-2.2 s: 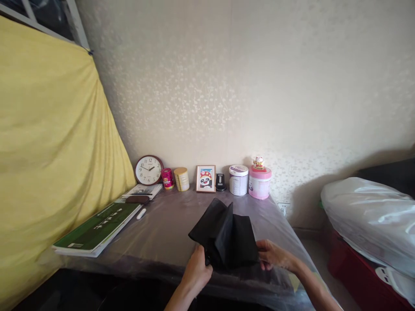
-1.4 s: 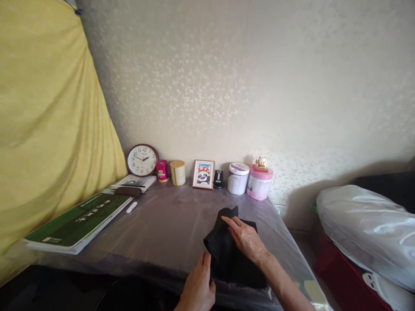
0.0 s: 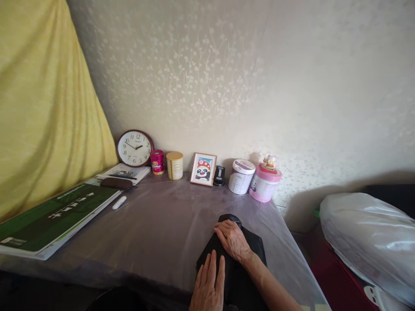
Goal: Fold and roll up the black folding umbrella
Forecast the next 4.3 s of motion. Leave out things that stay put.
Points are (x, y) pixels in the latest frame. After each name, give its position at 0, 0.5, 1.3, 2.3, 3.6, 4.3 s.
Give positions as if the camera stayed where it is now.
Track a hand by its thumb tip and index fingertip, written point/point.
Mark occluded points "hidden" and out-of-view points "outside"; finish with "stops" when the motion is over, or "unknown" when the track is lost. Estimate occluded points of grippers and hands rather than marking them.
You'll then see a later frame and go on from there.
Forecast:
left hand: (208, 285)/(223, 258) (209, 285)/(221, 259) (209, 304)/(219, 257) (214, 300)/(216, 258) (206, 284)/(220, 256) (212, 298)/(214, 254)
right hand: (216, 229)/(213, 232) (224, 221)/(219, 219) unknown

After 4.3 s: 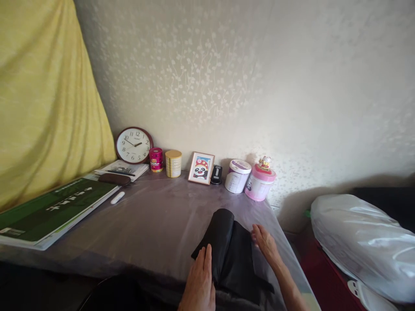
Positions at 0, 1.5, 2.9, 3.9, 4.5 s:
left hand: (207, 286)/(209, 247) (205, 287)/(207, 251) (207, 276)/(210, 246) (198, 285)/(204, 245) (199, 285)/(204, 245)
right hand: (253, 226)/(249, 228) (218, 215)/(219, 213) (215, 217)/(208, 218) (250, 226)/(246, 224) (248, 231)/(248, 240)

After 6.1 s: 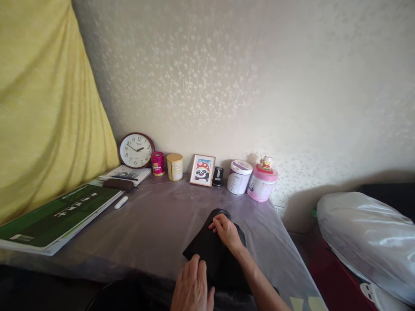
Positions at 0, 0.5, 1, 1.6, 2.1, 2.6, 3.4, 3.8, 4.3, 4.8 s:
left hand: (203, 284)/(205, 260) (201, 280)/(214, 249) (196, 291)/(207, 245) (197, 283)/(201, 237) (198, 271)/(196, 244) (198, 282)/(197, 244) (198, 288)/(197, 248) (199, 291)/(197, 250) (201, 292)/(205, 257) (194, 273)/(208, 249)
right hand: (215, 218)/(212, 223) (216, 227)/(209, 224) (225, 224)/(216, 220) (249, 225)/(245, 223) unknown

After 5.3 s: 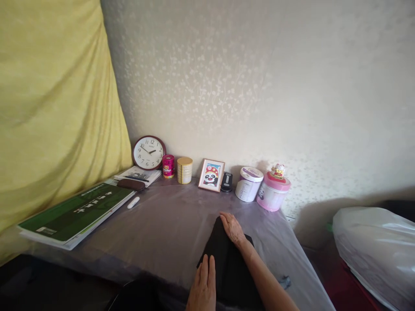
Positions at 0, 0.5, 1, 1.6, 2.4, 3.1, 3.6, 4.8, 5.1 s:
left hand: (201, 295)/(212, 259) (204, 309)/(212, 258) (203, 310)/(212, 259) (203, 302)/(207, 263) (206, 293)/(213, 257) (209, 293)/(211, 256) (212, 294)/(211, 255) (204, 310)/(208, 257) (203, 306)/(205, 263)
right hand: (223, 217)/(219, 216) (255, 247)/(251, 249) unknown

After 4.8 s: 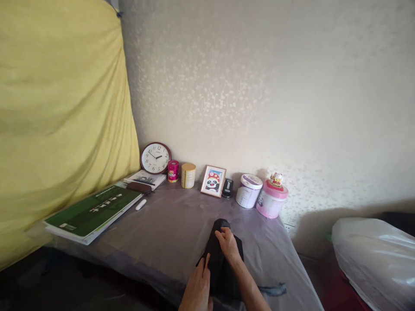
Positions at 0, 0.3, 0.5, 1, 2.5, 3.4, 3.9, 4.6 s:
left hand: (202, 305)/(208, 258) (201, 303)/(205, 264) (202, 295)/(203, 267) (203, 285)/(214, 257) (202, 298)/(210, 255) (199, 295)/(203, 250) (199, 299)/(204, 258) (198, 297)/(202, 259)
right hand: (217, 231)/(217, 228) (214, 233)/(213, 233) (212, 236)/(210, 241) (212, 245)/(207, 246) (233, 248)/(233, 246) (211, 235)/(211, 232) (206, 237)/(203, 241) (214, 231)/(208, 228)

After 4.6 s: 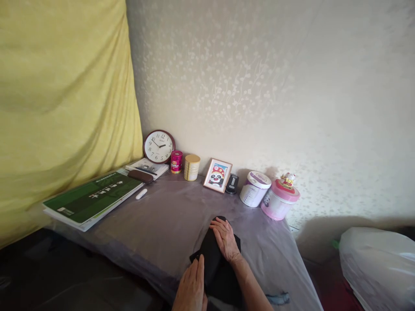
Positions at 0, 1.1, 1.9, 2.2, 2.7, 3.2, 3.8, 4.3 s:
left hand: (194, 298)/(201, 257) (197, 292)/(201, 256) stops
right hand: (216, 229)/(209, 226) (238, 246)/(237, 244) (218, 232)/(219, 226) (216, 234)/(216, 228) (215, 238)/(212, 228) (208, 238)/(201, 235) (207, 230)/(201, 234) (220, 215)/(217, 214)

